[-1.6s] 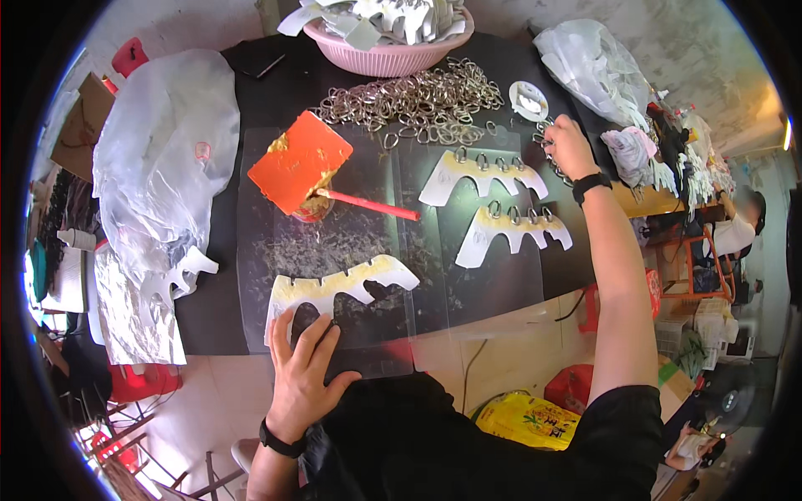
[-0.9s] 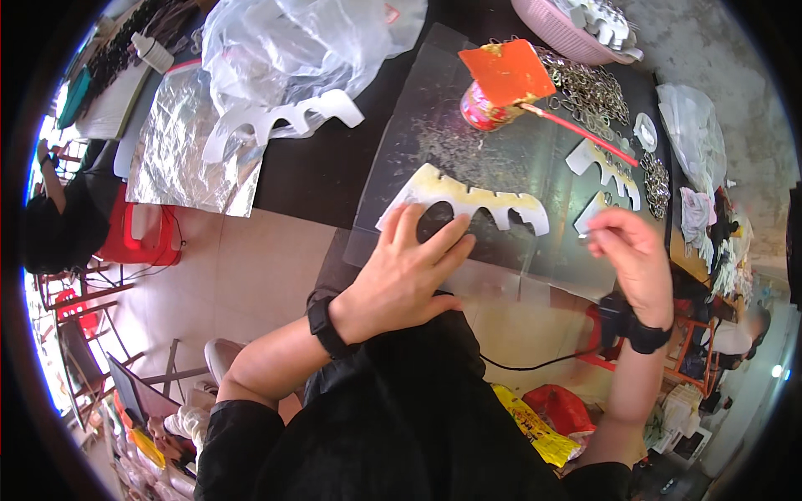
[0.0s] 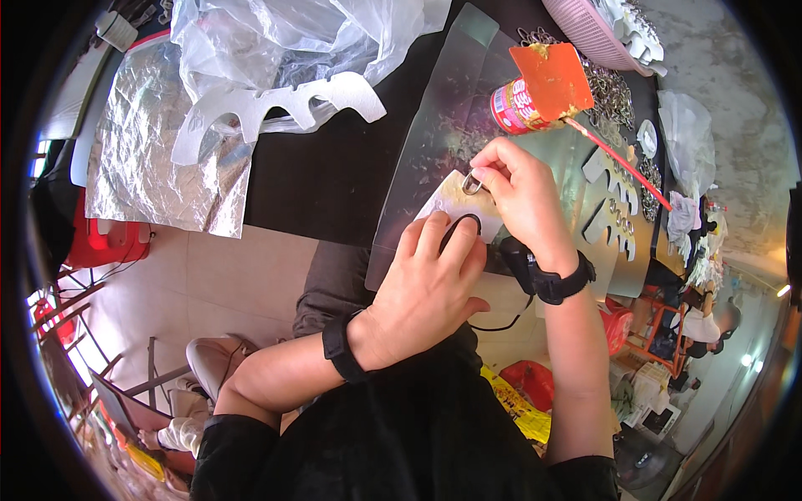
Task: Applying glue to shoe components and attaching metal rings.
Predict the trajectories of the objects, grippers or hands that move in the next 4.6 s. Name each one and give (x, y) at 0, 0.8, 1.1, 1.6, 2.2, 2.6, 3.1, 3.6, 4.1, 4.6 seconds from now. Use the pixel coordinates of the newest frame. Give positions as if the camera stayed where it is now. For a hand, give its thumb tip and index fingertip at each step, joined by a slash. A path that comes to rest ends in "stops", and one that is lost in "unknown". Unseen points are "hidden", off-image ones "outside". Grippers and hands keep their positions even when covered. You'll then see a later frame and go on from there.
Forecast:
left hand: (473, 306)/(476, 244) (472, 291)/(481, 223) (479, 281)/(483, 216) (476, 275)/(477, 209) (474, 272)/(478, 203) (476, 271)/(478, 204) (470, 294)/(479, 235) stops
right hand: (480, 171)/(483, 165) (479, 168)/(482, 166) (478, 166)/(479, 163) (474, 165)/(477, 160) (485, 173)/(477, 160) (485, 171)/(477, 160) (479, 169)/(472, 161) (476, 168)/(471, 162) (464, 172)/(471, 165) (466, 179)/(474, 171)

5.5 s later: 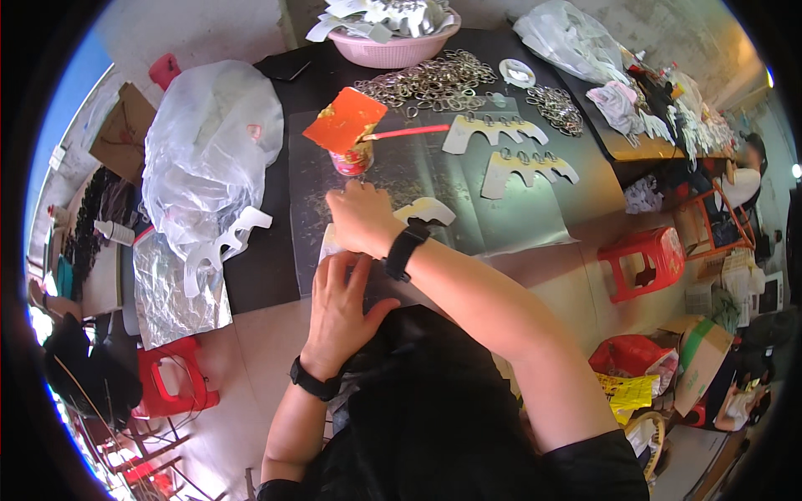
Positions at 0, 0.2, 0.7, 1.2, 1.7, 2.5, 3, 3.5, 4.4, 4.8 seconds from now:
left hand: (389, 302)/(368, 256) (392, 300)/(375, 256) (379, 310)/(355, 259) (381, 289)/(352, 255) (405, 301)/(381, 263) (421, 296)/(402, 254) (422, 294)/(402, 255) (422, 293)/(401, 250) (419, 287)/(393, 238) (417, 283)/(388, 235)
right hand: (338, 217)/(337, 208) (339, 228)/(340, 214) (571, 146)/(572, 135) (571, 130)/(573, 124) (593, 126)/(593, 122) (390, 207)/(384, 206) (383, 208)/(381, 204) (382, 208)/(381, 205) (386, 208)/(379, 204) (393, 212)/(378, 205)

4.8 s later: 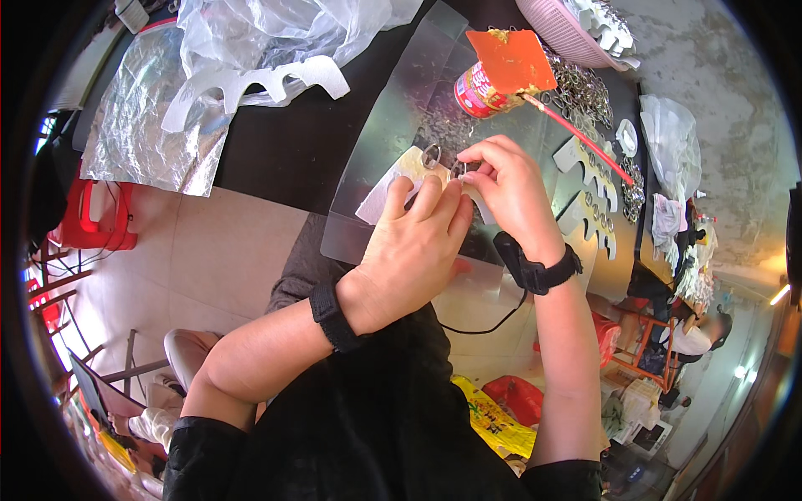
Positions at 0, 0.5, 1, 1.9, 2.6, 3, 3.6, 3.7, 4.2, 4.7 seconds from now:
left hand: (453, 264)/(462, 200) (450, 268)/(462, 202) (454, 265)/(461, 196) (452, 284)/(457, 237) (447, 283)/(457, 235) (448, 283)/(458, 235) (442, 274)/(455, 230) (441, 277)/(454, 231) (441, 283)/(447, 237) (437, 289)/(442, 242)
right hand: (472, 176)/(466, 160) (470, 174)/(468, 160) (461, 176)/(459, 161) (462, 174)/(460, 161) (458, 179)/(465, 165) (461, 179)/(465, 163) (492, 203)/(489, 193) (525, 220)/(527, 217) (596, 139)/(595, 137) (560, 98)/(556, 95)

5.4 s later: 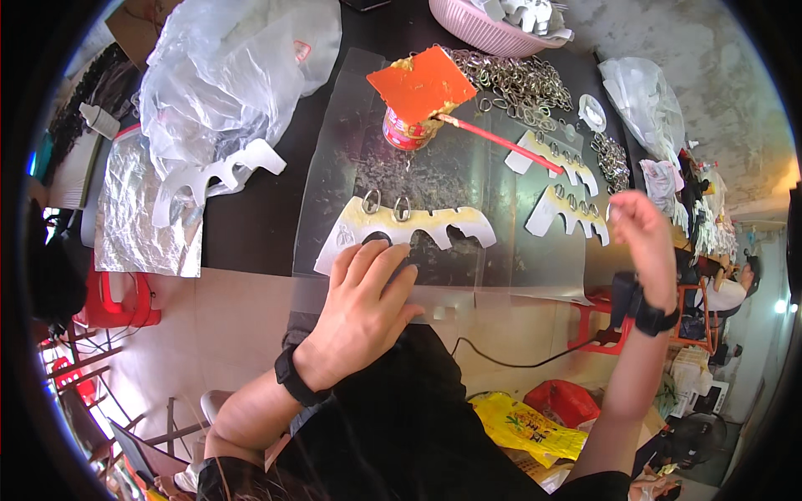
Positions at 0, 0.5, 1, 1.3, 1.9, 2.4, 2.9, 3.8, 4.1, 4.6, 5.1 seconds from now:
oval metal ring: (609, 213) (543, 283) (516, 264) (498, 251) (470, 233) (435, 223) (431, 226) (428, 228) (429, 222) stops
left hand: (409, 312)/(411, 271) (402, 317)/(409, 274) (400, 318)/(406, 283) (405, 308)/(410, 275) (415, 309)/(432, 263) (429, 306)/(422, 257) (434, 317)/(438, 273) (440, 307)/(438, 258) (440, 304)/(437, 251) stops
right hand: (614, 212)/(608, 202) (548, 281)/(548, 271) (452, 463)/(455, 463) (485, 434)/(480, 435) (476, 223)/(477, 221) (439, 214)/(442, 211) (434, 214)/(439, 211) (436, 220)/(436, 215) (441, 221)/(435, 212) stops

